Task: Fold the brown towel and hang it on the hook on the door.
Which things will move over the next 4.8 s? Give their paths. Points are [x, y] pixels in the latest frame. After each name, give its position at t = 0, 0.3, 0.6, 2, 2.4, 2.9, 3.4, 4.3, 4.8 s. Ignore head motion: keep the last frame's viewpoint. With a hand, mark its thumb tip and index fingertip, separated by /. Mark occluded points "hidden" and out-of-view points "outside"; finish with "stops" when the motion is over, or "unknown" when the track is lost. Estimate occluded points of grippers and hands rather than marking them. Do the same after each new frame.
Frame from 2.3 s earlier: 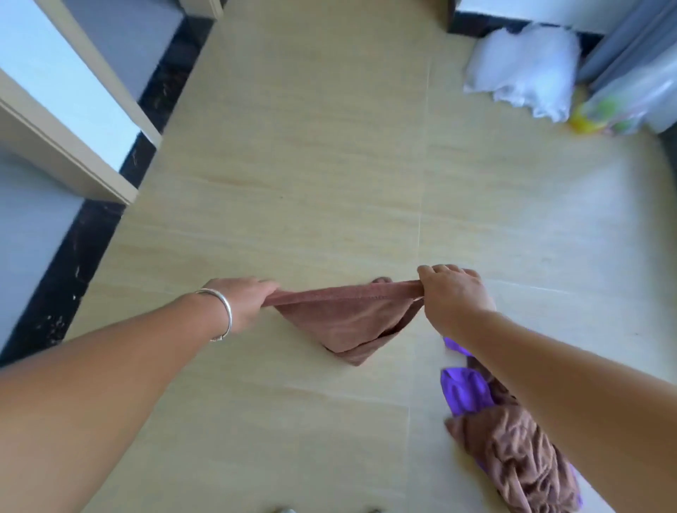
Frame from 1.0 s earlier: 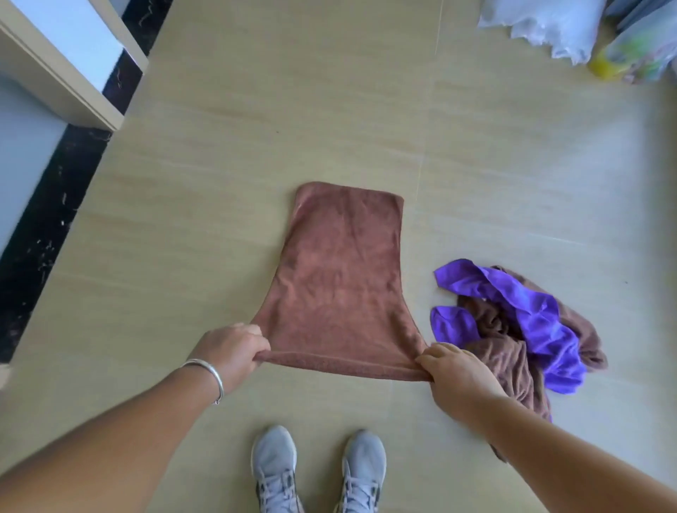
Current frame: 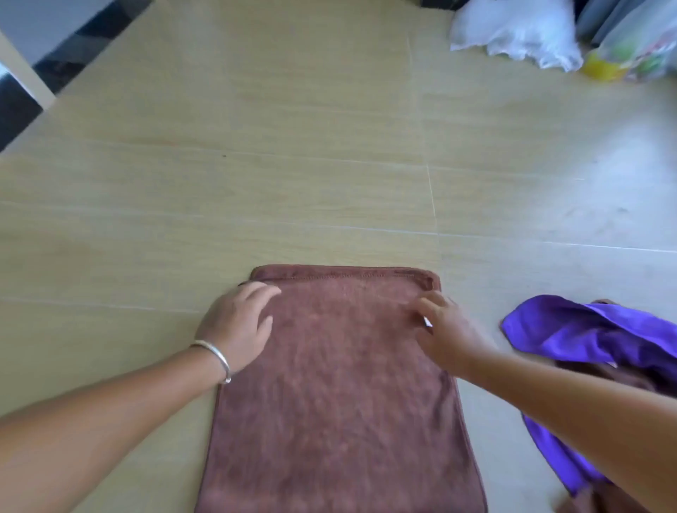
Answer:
left hand: [266, 318]/[276, 295] [278, 498]/[290, 460] [254, 512]/[286, 456] unknown
right hand: [420, 330]/[406, 313] [417, 484]/[398, 470] outside/[402, 461] unknown

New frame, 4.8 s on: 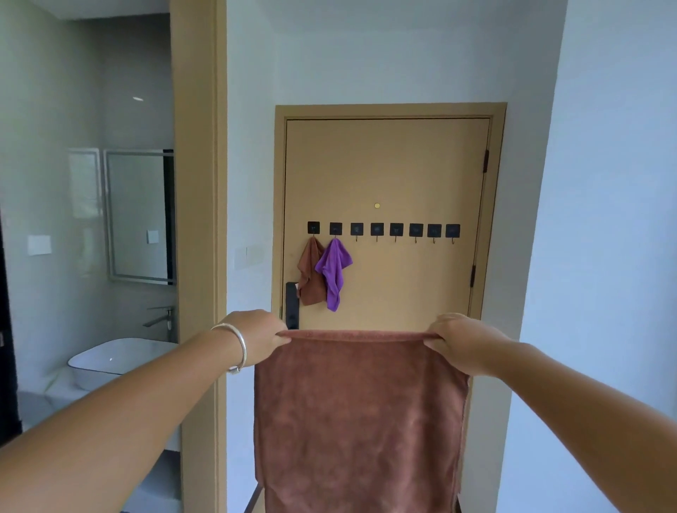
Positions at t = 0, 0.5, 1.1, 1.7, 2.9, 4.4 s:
brown towel: [360, 423] [361, 339] [348, 299] [346, 281] [351, 269] hidden
left hand: [289, 332]/[270, 348] [316, 279]/[308, 290] [320, 256]/[317, 263] [323, 250]/[325, 251] [347, 255]/[349, 253] [440, 267]/[449, 259]
right hand: [423, 334]/[420, 341] [402, 283]/[401, 290] [379, 259]/[382, 265] [372, 249]/[370, 252] [360, 252]/[358, 248] [456, 277]/[467, 269]

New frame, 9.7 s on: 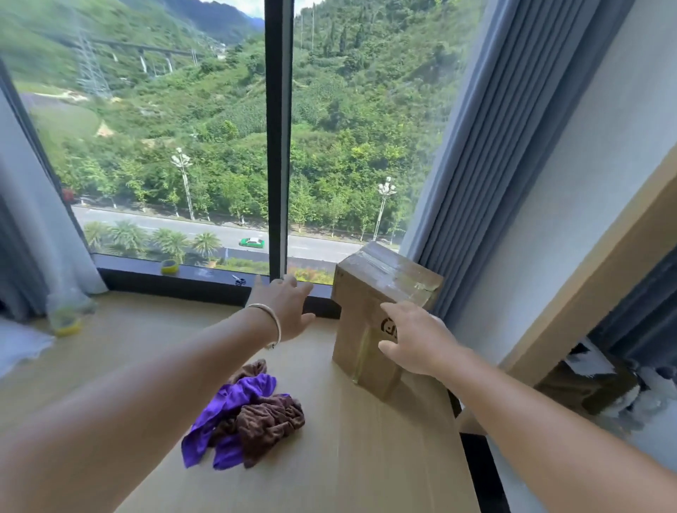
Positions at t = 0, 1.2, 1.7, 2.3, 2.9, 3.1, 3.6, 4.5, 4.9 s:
brown towel: [270, 423] [270, 423] [270, 423] [259, 421] [238, 411] [207, 404] [100, 469] outside outside
left hand: [317, 311]/[313, 281] [271, 390]/[261, 387] [278, 428]/[269, 421] [266, 435]/[263, 427] [218, 415]/[216, 403] [179, 409]/[177, 398] [112, 471]/[101, 476] outside outside
right hand: [379, 338]/[382, 300] [302, 363]/[292, 358] [298, 409]/[287, 406] [290, 428]/[274, 409] [243, 377]/[240, 378] [212, 367]/[204, 367] [136, 384]/[123, 388] outside outside

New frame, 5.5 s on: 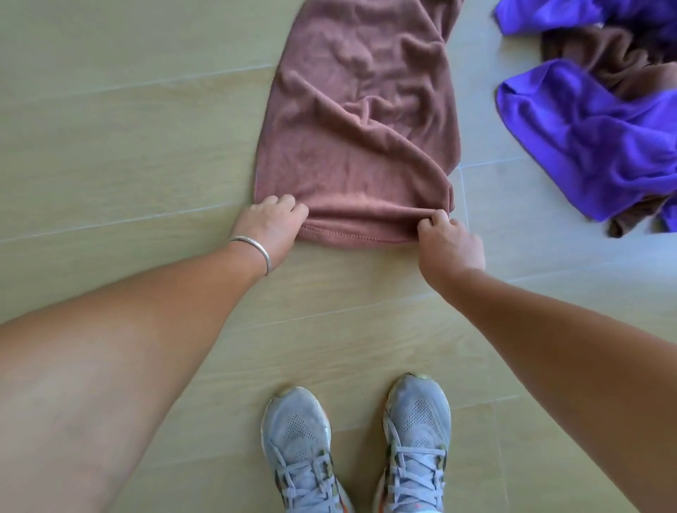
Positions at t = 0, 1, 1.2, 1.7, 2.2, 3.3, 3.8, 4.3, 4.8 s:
brown towel: [362, 116] hidden hidden hidden [264, 132] [300, 150] [300, 141] [291, 189] hidden

